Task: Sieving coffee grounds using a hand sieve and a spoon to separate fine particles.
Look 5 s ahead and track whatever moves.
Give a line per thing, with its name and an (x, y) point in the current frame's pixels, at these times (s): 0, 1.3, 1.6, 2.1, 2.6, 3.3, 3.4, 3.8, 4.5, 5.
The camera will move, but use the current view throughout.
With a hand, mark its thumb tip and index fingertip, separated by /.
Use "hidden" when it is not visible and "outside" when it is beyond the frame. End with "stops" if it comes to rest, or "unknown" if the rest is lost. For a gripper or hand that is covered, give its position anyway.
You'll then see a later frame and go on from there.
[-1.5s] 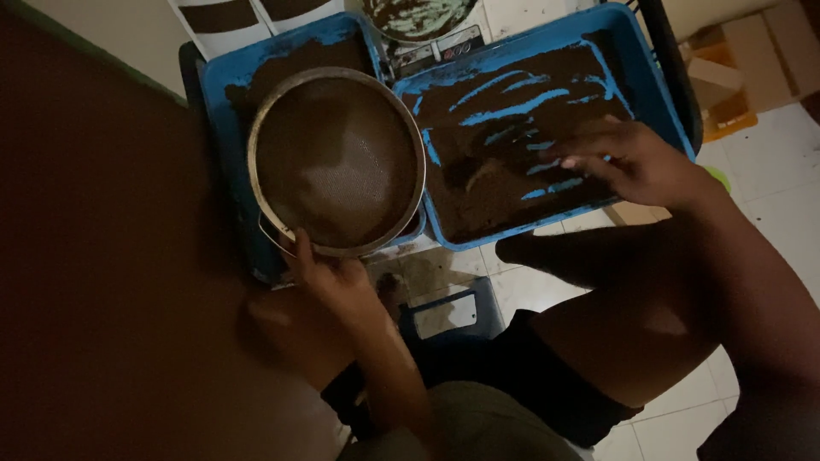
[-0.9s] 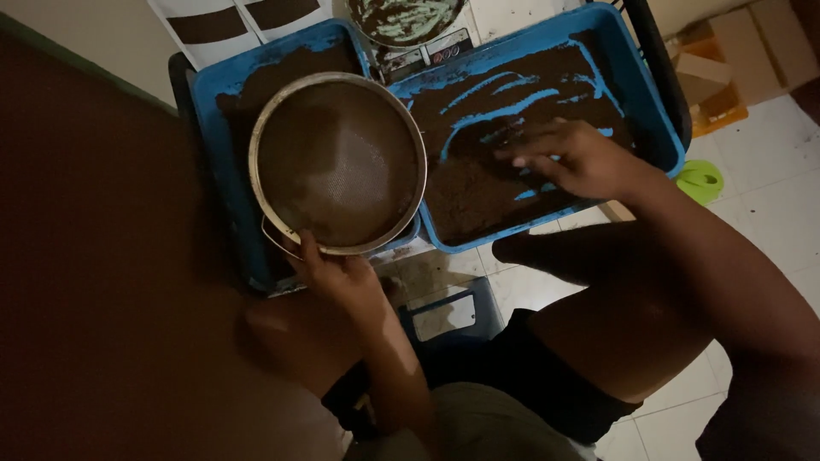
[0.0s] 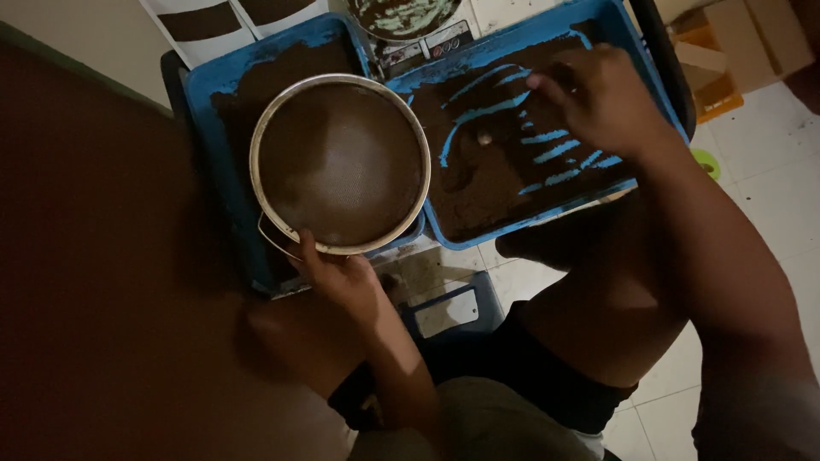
round metal mesh sieve: (340, 164) (345, 160) (342, 163) (346, 164) (328, 138) (284, 134) (284, 133) (267, 121) (256, 101) (273, 128)
large metal spoon: (523, 110) (484, 143) (490, 140) (514, 106) (484, 39) (294, 159) (295, 133) (349, 70) (381, 42) (377, 58)
left hand: (338, 243)/(308, 231) (345, 238)/(313, 230) (337, 235)/(310, 228) (309, 240)/(306, 221) (277, 210)/(277, 197) (210, 179)/(212, 190) (198, 164)/(203, 177) (174, 130)/(178, 138) (167, 134)/(174, 126) (182, 133)/(180, 147)
right hand: (531, 83)/(545, 85) (472, 146)/(497, 176) (472, 134)/(484, 161) (519, 87)/(520, 103) outside (321, 173)/(335, 170) (327, 147)/(326, 140) (409, 75)/(388, 74) (431, 32)/(420, 31) (416, 48)/(403, 46)

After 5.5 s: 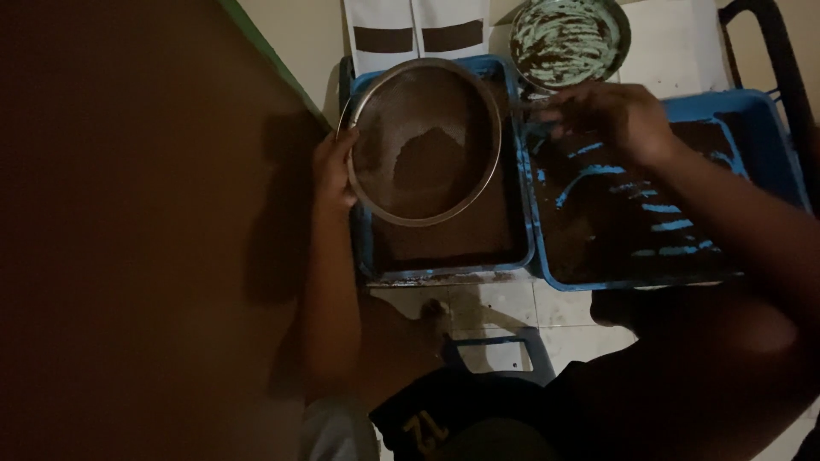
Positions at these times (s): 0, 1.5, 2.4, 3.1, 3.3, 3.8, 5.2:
round metal mesh sieve: (424, 142) (433, 152) (429, 117) (465, 126) (458, 129) (447, 129) (413, 125)
large metal spoon: (519, 108) (458, 131) (649, 31) (537, 178) (566, 187) (577, 162) (528, 188)
left hand: (350, 133)/(357, 130) (364, 130)/(361, 146) (350, 127)/(352, 125) (394, 169)/(389, 170) (392, 170)/(387, 171) (385, 173)/(382, 179) (354, 175)/(345, 175)
right hand: (590, 99)/(559, 101) (507, 157)/(481, 141) (752, 95)/(724, 53) (544, 214)/(531, 212) (540, 220)/(530, 198) (572, 201)/(557, 179) (511, 224)/(503, 207)

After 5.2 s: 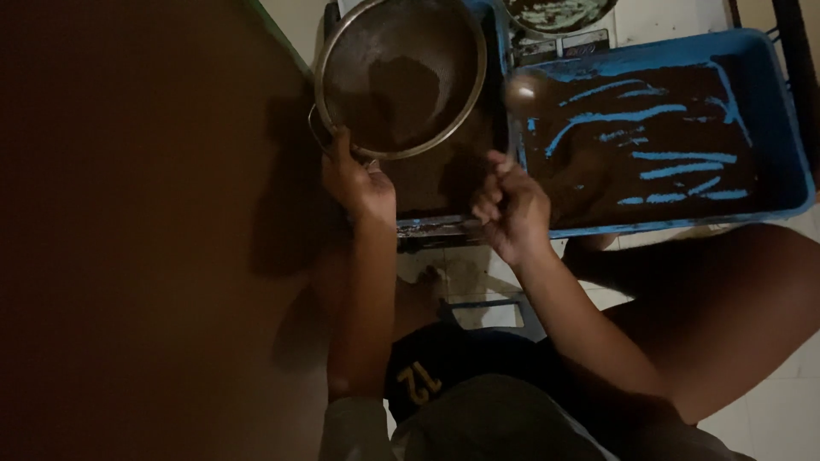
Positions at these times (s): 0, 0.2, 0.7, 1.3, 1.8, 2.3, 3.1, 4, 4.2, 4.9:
round metal mesh sieve: (400, 74) (399, 79) (392, 85) (412, 81) (409, 84) (415, 82) (414, 60) (393, 24) (397, 40) (420, 66)
large metal spoon: (515, 133) (482, 141) (529, 144) outside (581, 5) (602, 15) (652, 47) outside outside outside
left hand: (342, 127)/(335, 129) (340, 128)/(334, 131) (338, 134)/(330, 139) (352, 137)/(350, 143) (351, 138)/(353, 136) (353, 137)/(358, 128) (346, 109)/(345, 106) (318, 72)/(324, 67) (322, 79)/(325, 76) (343, 85)/(337, 100)
right hand: (498, 171)/(491, 155) (481, 188)/(468, 166) (491, 178)/(486, 157) (650, 8)/(618, 5) (620, 86)/(612, 63) (622, 58)/(614, 57) (663, 78)/(637, 81) (607, 24)/(598, 0) (618, 4)/outside (523, 32)/(520, 45)

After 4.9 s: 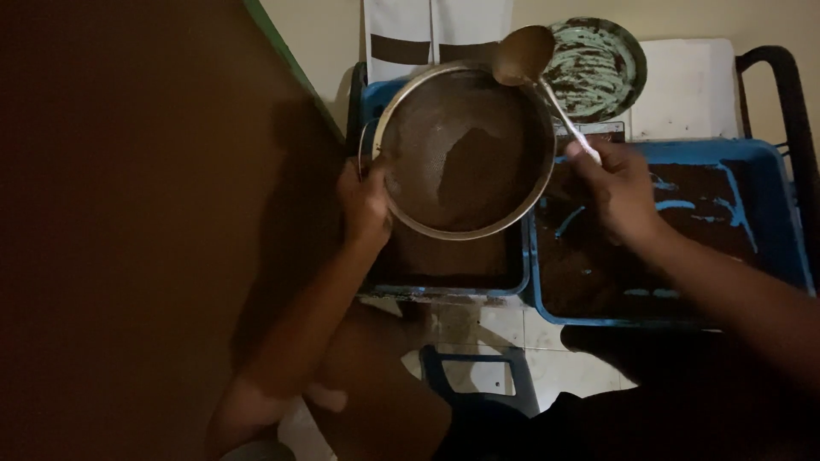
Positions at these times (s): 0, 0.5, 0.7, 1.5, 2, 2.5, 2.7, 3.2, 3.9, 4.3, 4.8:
round metal mesh sieve: (464, 151) (477, 154) (468, 147) (441, 131) (440, 128) (439, 123) (440, 122) (437, 125) stops
large metal spoon: (557, 109) (563, 90) (555, 82) (588, 104) (627, 90) (626, 86) (653, 80) (601, 100) (619, 104) (608, 104) (627, 92)
left hand: (384, 157)/(374, 170) (409, 171)/(389, 167) (397, 168)/(389, 167) (381, 178)/(376, 173) stops
right hand: (576, 145)/(569, 154) (573, 137)/(571, 149) (608, 117)/(585, 132) (635, 150)/(625, 145) (658, 138)/(637, 136) (653, 136)/(639, 137) (655, 143)/(640, 141) (641, 147)/(632, 154) (640, 150)/(627, 154) (645, 142)/(621, 148) (646, 141)/(623, 148)

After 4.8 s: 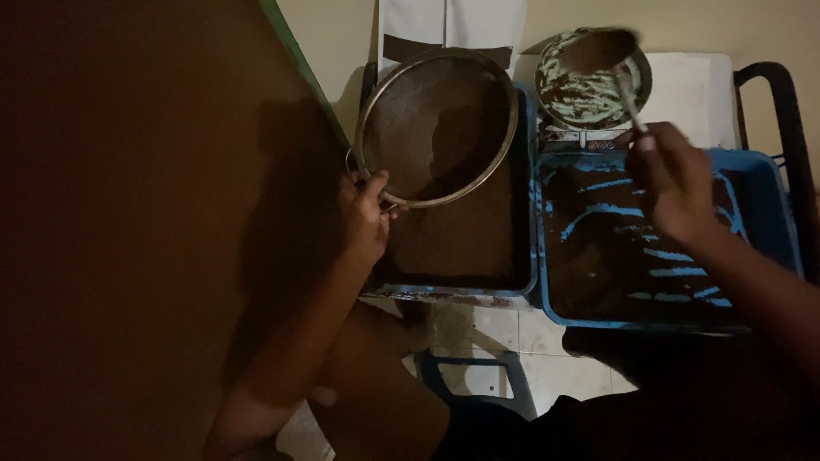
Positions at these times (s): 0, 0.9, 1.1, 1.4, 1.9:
large metal spoon: (625, 92) (628, 101) (631, 98) (588, 117) (591, 113)
right hand: (644, 140)/(621, 147) (649, 142)/(630, 145) (654, 144)/(632, 145) (632, 157)/(621, 147) (634, 156)/(624, 150)

